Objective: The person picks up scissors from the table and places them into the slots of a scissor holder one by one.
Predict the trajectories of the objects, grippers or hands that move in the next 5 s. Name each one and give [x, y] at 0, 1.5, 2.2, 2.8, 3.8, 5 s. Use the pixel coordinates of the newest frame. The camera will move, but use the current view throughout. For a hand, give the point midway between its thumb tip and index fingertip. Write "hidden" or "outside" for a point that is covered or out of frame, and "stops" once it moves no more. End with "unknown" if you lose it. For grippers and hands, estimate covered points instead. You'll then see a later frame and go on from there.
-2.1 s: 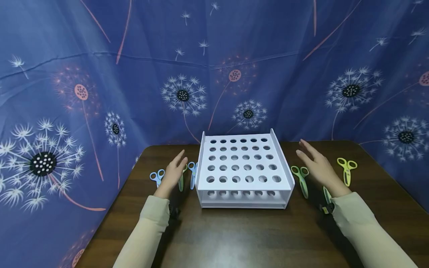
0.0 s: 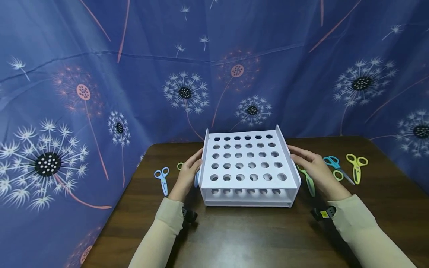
right hand: [294, 150] [321, 153] [323, 161] [320, 165] stops

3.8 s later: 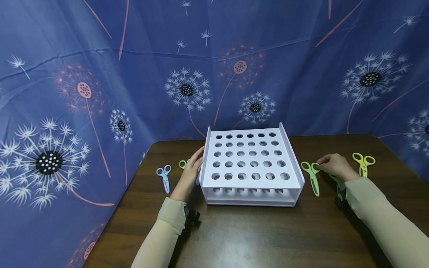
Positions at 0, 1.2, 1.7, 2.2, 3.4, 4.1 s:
light green craft scissors: [312, 175] [314, 175] [315, 172] [315, 161] [310, 135] [306, 119]
right hand: [324, 167] [326, 164] [327, 160] [327, 148] [327, 122] [323, 104]

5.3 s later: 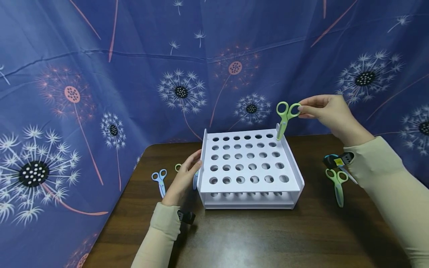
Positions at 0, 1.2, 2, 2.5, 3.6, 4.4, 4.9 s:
light green craft scissors: [285, 118] [268, 126] [264, 134] [264, 137] [263, 142] stops
right hand: [303, 106] [285, 113] [279, 124] [279, 129] [276, 137] stops

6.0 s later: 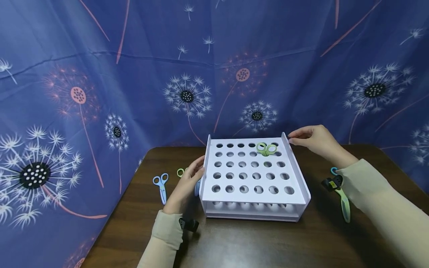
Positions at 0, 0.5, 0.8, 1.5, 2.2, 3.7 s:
right hand: [294, 138] [311, 142] [316, 145] [330, 153] [348, 165] [355, 185]

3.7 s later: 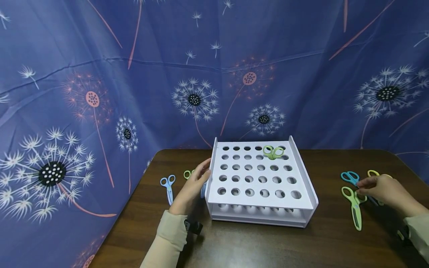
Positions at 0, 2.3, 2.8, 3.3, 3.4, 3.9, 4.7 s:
light green craft scissors: [355, 205] [355, 203] [353, 200] [352, 197] [352, 196] [353, 188] [357, 178]

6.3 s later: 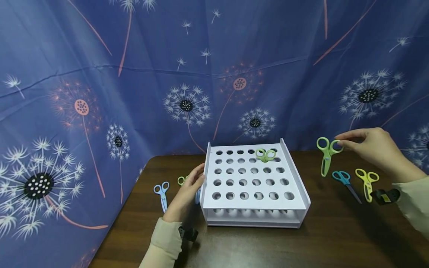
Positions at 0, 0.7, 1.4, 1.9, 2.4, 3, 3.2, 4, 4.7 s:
light green craft scissors: [328, 154] [318, 146] [308, 141] [297, 137] [291, 132] [275, 127] [270, 126] [257, 129] [253, 136]
right hand: [343, 139] [335, 133] [324, 125] [315, 122] [307, 117] [289, 112] [284, 111] [270, 116] [264, 125]

